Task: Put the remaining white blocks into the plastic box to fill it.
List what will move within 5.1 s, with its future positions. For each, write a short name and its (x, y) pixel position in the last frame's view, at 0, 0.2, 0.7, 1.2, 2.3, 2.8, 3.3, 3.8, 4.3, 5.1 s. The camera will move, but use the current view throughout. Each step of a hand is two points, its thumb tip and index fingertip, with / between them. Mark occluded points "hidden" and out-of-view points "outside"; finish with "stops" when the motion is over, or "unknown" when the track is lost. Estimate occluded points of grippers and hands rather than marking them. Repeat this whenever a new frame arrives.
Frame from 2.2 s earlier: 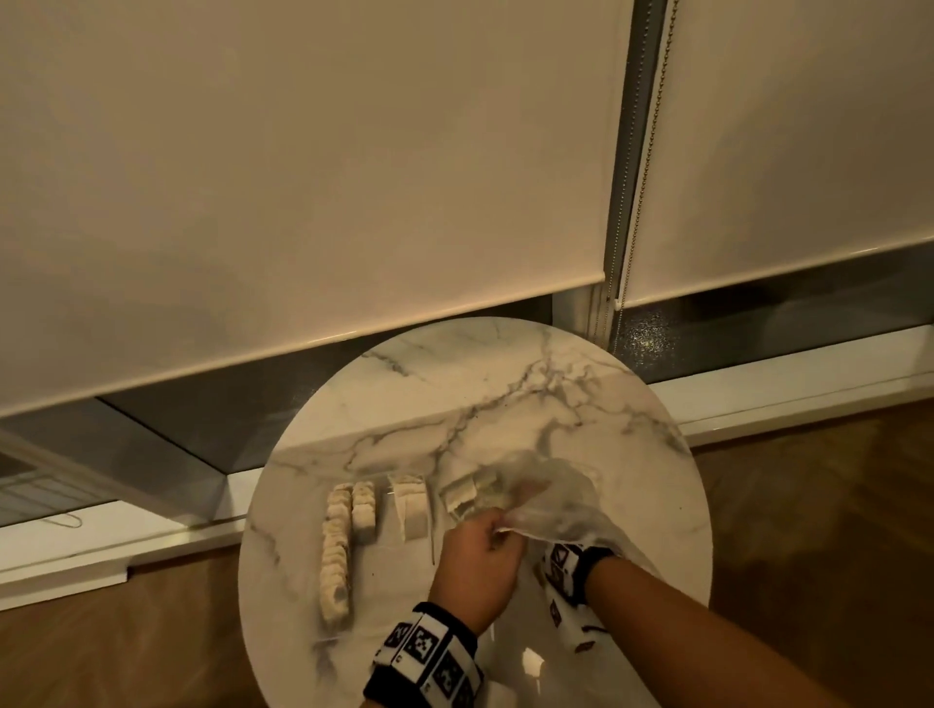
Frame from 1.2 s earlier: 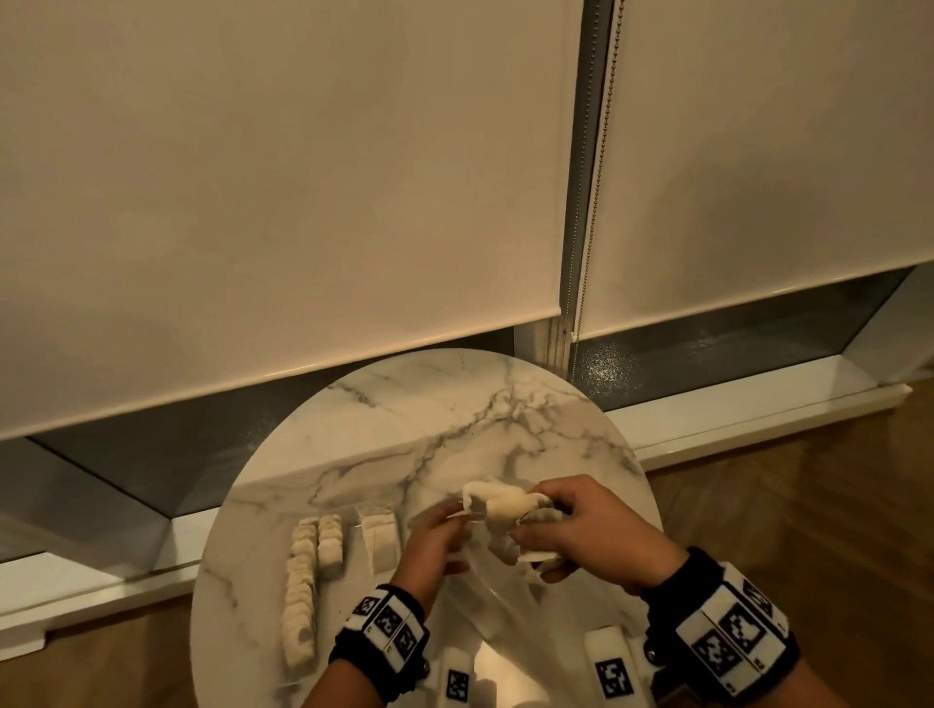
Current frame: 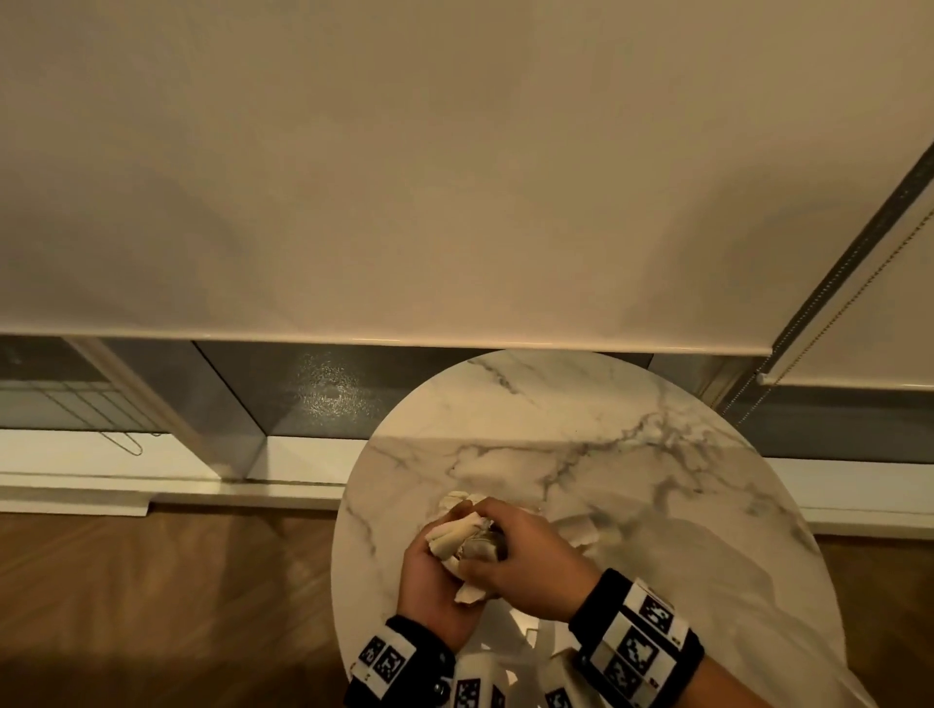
bunch of white blocks: (467, 543) (458, 551) (453, 577) (420, 586) (345, 593) (336, 602) (371, 585) (398, 585) (379, 576) (361, 602)
white block: hidden hidden hidden hidden (452, 533) (444, 547) (478, 548) (484, 559) (491, 558) (453, 618)
left hand: (467, 518)/(494, 512) (453, 520)/(486, 516) (462, 565)/(496, 564) (425, 564)/(450, 566) (346, 569)/(370, 569) (337, 574)/(356, 574) (373, 558)/(398, 563) (401, 558)/(418, 561) (378, 553)/(399, 554) (355, 577)/(378, 574)
right hand: (459, 562)/(456, 512) (458, 562)/(455, 525) (430, 593)/(446, 532) (405, 587)/(409, 517) (448, 535)/(464, 524) (443, 545)/(454, 549) (484, 550)/(486, 543) (501, 571)/(504, 560) (501, 568)/(515, 568) (476, 600)/(461, 599)

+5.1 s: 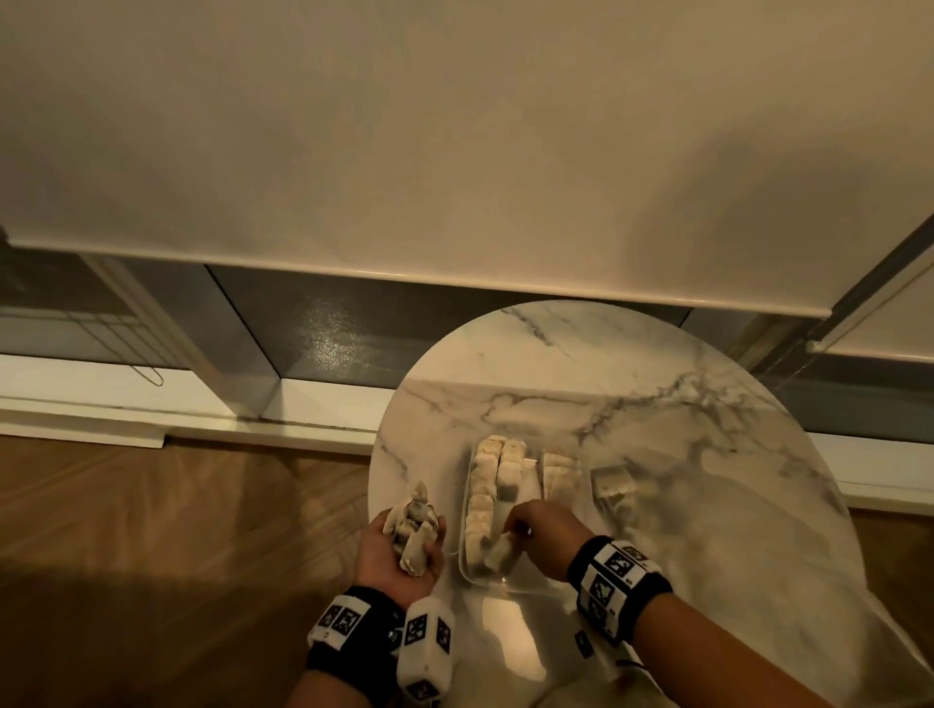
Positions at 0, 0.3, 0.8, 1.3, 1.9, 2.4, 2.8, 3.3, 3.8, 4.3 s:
bunch of white blocks: (413, 531) (400, 525) (396, 521) (396, 517) (394, 521) (406, 525) (419, 530) (444, 529) (477, 462) (455, 445)
white block: (501, 552) (487, 552) (487, 553) (485, 559) stops
white block: hidden hidden hidden hidden hidden hidden hidden hidden (487, 485) (480, 465)
left hand: (407, 508)/(429, 506) (397, 506)/(419, 505) (394, 499)/(416, 500) (393, 496)/(415, 497) (393, 498)/(414, 499) (404, 502)/(426, 504) (417, 506)/(438, 509) (446, 501)/(462, 507) (471, 435)/(505, 447) (455, 410)/(465, 424)
right hand: (522, 537)/(506, 536) (500, 548)/(486, 546) (489, 558)/(497, 535) (494, 572)/(499, 568) (495, 570)/(493, 569) (483, 566)/(501, 554) (479, 562)/(501, 545) (502, 539)/(505, 530) (466, 504)/(503, 515) (483, 474)/(495, 489)

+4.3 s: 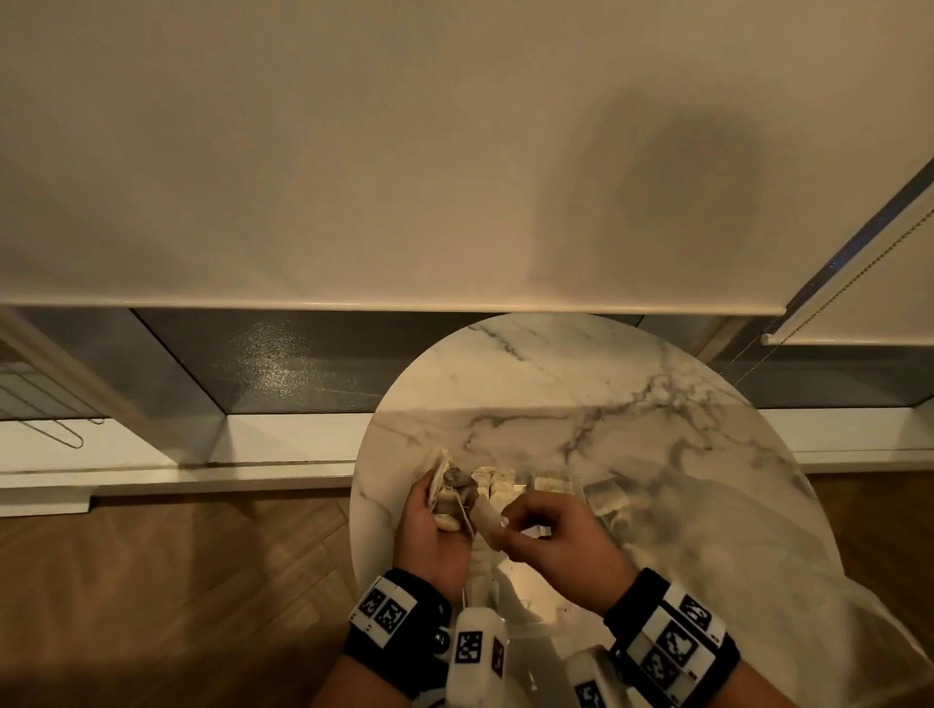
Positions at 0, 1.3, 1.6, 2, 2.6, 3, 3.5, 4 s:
bunch of white blocks: (451, 495) (416, 503) (412, 510) (437, 519) (478, 524) (475, 527) (461, 531) (457, 533)
white block: (487, 520) (517, 532) (509, 531) (516, 499) (518, 511) (516, 527) (568, 528) (556, 530)
left hand: (446, 455)/(458, 468) (411, 476)/(427, 475) (405, 485)/(421, 483) (438, 491)/(451, 494) (486, 495)/(507, 496) (479, 500)/(499, 501) (464, 502)/(478, 503) (459, 504)/(478, 504)
right hand: (493, 532)/(506, 545) (535, 532)/(524, 527) (535, 521)/(519, 522) (536, 504)/(532, 494) (513, 533)/(513, 505) (511, 542)/(527, 538) (565, 519)/(575, 507) (557, 534)/(550, 522)

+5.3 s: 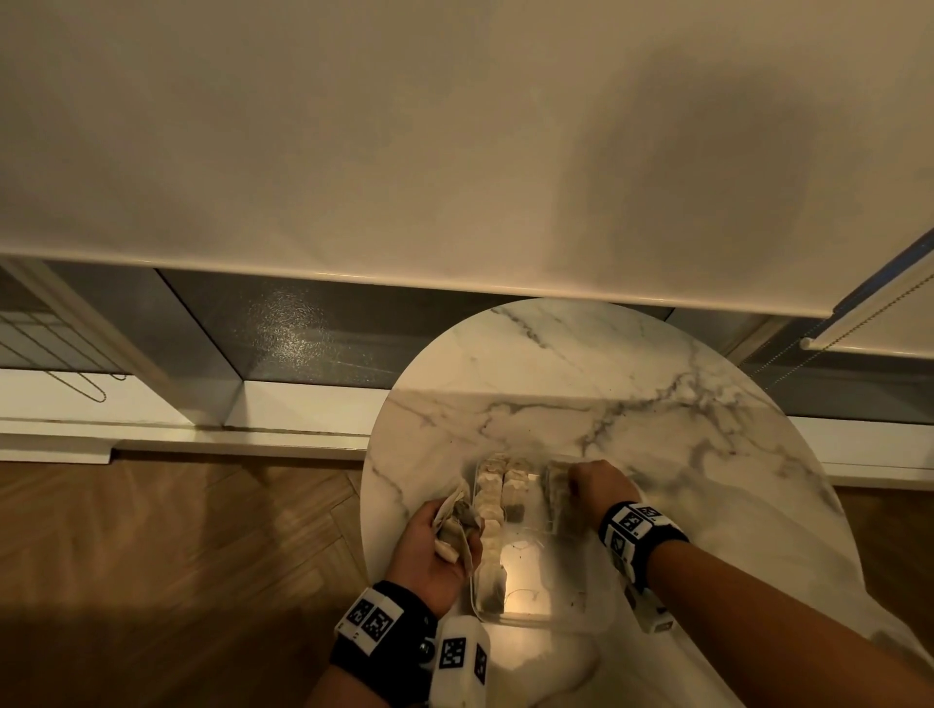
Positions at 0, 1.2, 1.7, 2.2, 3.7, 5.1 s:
bunch of white blocks: (455, 526) (459, 522) (464, 526) (489, 528) (474, 524) (434, 559)
white block: hidden hidden hidden (491, 503) (584, 439) (517, 517)
left hand: (464, 494)/(475, 502) (468, 489)/(477, 499) (473, 493)/(491, 502) (487, 491)/(513, 493) (475, 489)/(499, 501) (438, 519)/(454, 533)
right hand: (577, 480)/(570, 484) (554, 532)/(559, 517) (546, 529)/(552, 517) (506, 484)/(526, 505) (536, 439)/(535, 434) (518, 513)/(517, 512)

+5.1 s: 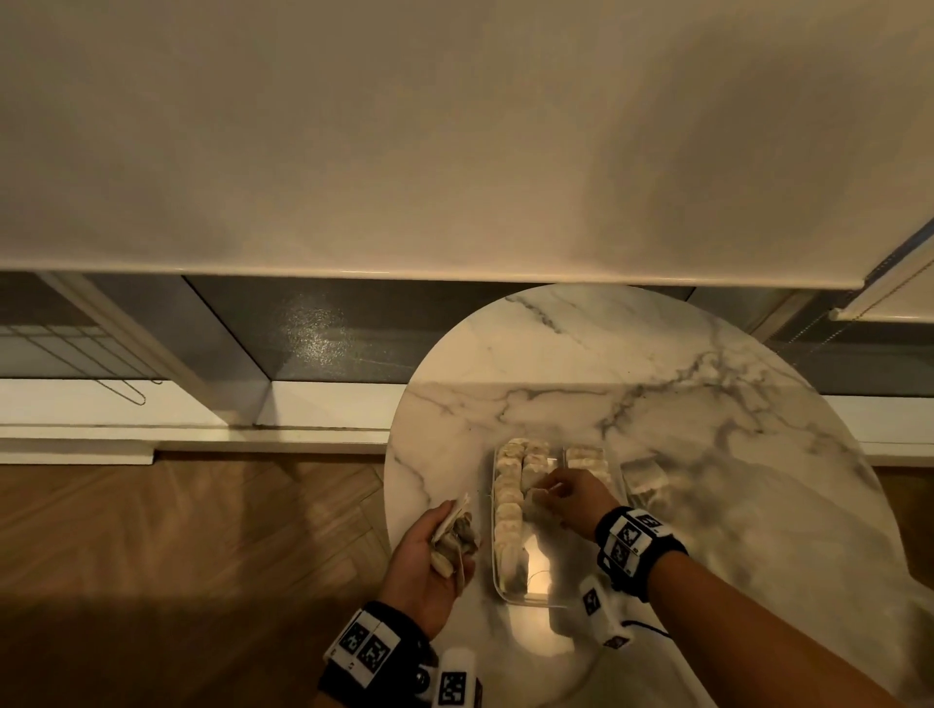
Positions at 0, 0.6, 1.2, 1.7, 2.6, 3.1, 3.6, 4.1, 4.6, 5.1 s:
bunch of white blocks: (454, 540) (433, 551) (462, 539) (488, 545) (470, 526) (469, 530) (455, 527) (433, 530) (425, 535) (424, 531)
white block: hidden hidden (464, 515) (508, 513) (573, 493) (578, 491) (562, 510) (547, 511) (544, 501) (536, 506)
white block: hidden hidden hidden hidden (474, 497) (473, 502) (455, 503) (430, 505) (421, 510) (422, 507)
left hand: (457, 502)/(472, 515) (436, 513)/(450, 524) (467, 500)/(481, 513) (491, 489)/(511, 489) (468, 491)/(488, 495) (467, 496)/(485, 501) (450, 496)/(471, 500) (428, 498)/(444, 500) (417, 505)/(434, 506) (419, 503)/(436, 504)
right hand: (538, 497)/(536, 495) (537, 480)/(538, 481) (528, 478)/(529, 472) (519, 497)/(524, 497) (568, 510)/(550, 480) (575, 467)/(574, 463) (565, 503)/(561, 502) (557, 514)/(558, 513) (561, 515)/(555, 516) (545, 496)/(543, 496)

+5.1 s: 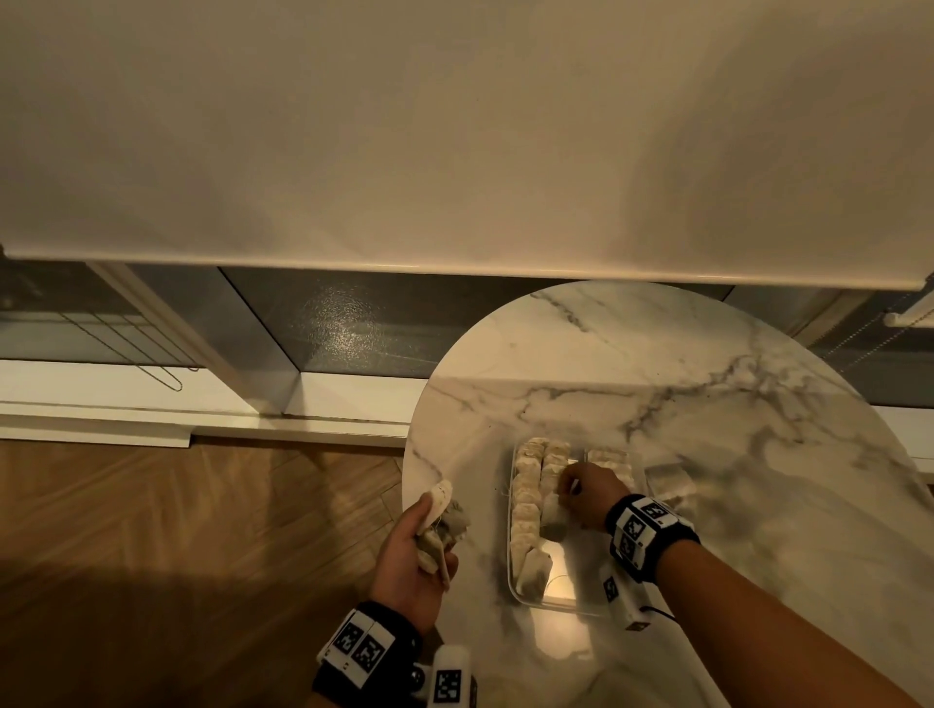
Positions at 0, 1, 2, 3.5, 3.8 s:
bunch of white blocks: (439, 527) (451, 522) (465, 522) stops
white block: (438, 502) (450, 497) (465, 497) (558, 479) (556, 547)
left hand: (435, 498)/(452, 501) (448, 491)/(461, 494) (460, 491)/(477, 495) (477, 499)/(488, 496) (472, 500)/(480, 493)
right hand: (565, 498)/(562, 498) (544, 525)/(562, 516) (540, 574)/(545, 580) (574, 469)/(576, 472) (560, 529)/(561, 529)

